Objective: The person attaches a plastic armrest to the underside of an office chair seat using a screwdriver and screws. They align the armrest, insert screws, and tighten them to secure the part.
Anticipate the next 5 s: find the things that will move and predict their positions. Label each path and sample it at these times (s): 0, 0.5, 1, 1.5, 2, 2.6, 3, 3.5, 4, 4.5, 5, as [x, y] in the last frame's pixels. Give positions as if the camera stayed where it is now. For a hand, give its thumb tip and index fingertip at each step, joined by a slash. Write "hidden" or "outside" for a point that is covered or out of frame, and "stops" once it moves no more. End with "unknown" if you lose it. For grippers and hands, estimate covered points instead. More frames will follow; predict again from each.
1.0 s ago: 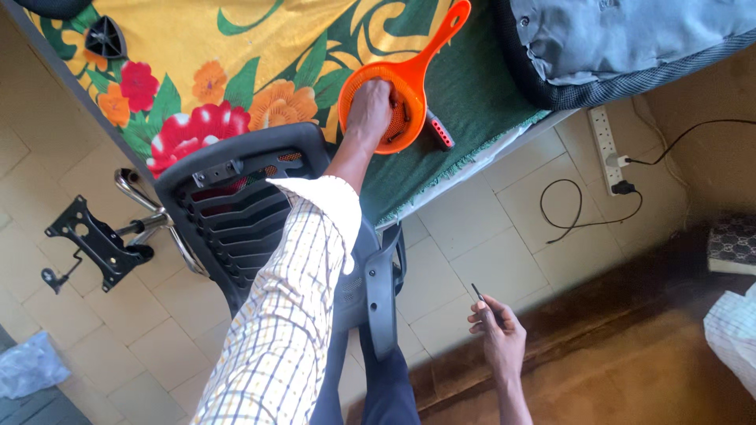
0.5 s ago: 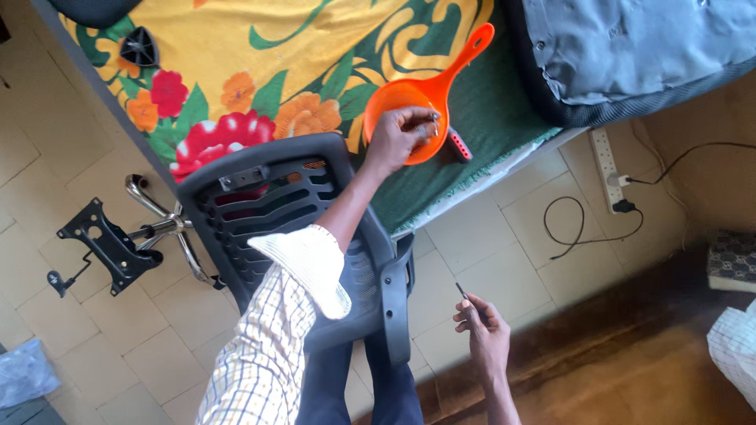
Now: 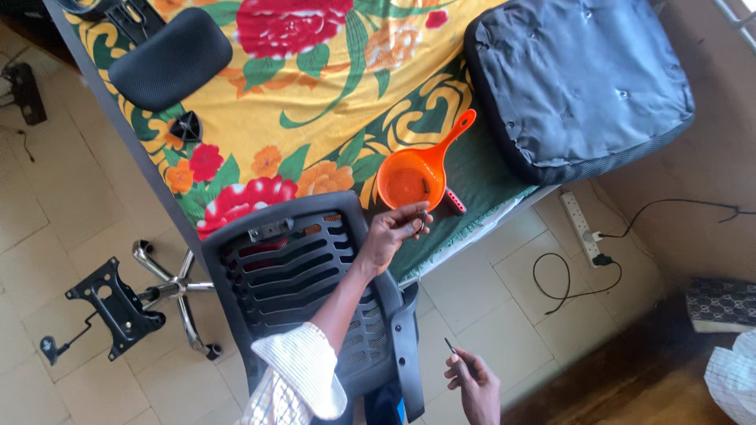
black hex key: [451, 348] [439, 356] [415, 355] [417, 355] [425, 357] [438, 361] [436, 359] [435, 359] [434, 373] [423, 380] [422, 377]
black socket-head screw: [423, 221] [408, 250] [392, 303] [370, 408] outside [390, 381] [394, 375] [398, 365] [406, 379] [395, 377] [398, 367]
left hand: [419, 222]/[428, 205] [412, 256]/[419, 242] [393, 317]/[387, 302] [379, 410]/[353, 395] [383, 424]/[358, 412] [379, 385]/[403, 370] [379, 375]/[405, 366] [396, 374]/[400, 358] [402, 388]/[404, 371] [387, 385]/[394, 368] [385, 385]/[382, 340]
right hand: [457, 359]/[455, 352] [442, 367]/[443, 360] [421, 367]/[419, 358] [424, 370]/[422, 359] [430, 371]/[431, 359] [445, 369]/[438, 359] [445, 366]/[439, 356] [463, 366]/[453, 360] [471, 379]/[458, 373] [448, 389]/[441, 385] [432, 386]/[418, 387]

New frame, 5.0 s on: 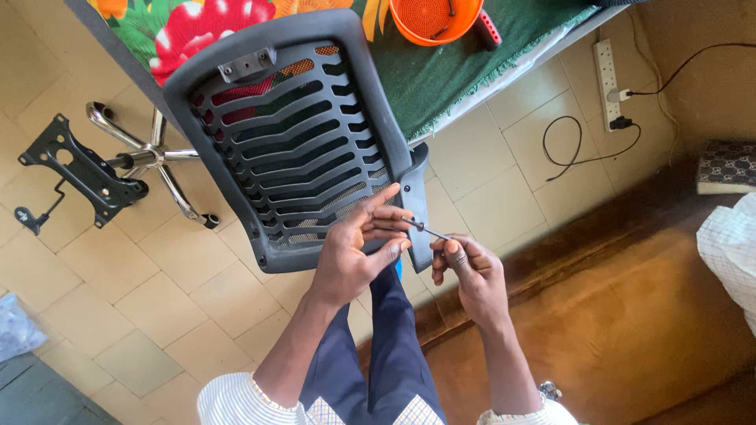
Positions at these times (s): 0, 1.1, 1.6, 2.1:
black hex key: [439, 235] [448, 215] [432, 213] [424, 216]
black socket-head screw: [415, 224] [423, 212] [415, 208] [414, 209]
left hand: [400, 242]/[396, 195] [414, 235]/[408, 225] [416, 235]/[406, 219] [416, 235]/[412, 221]
right hand: [451, 243]/[434, 245] [459, 219]/[454, 220] [440, 219]/[442, 214] [426, 221]/[428, 216]

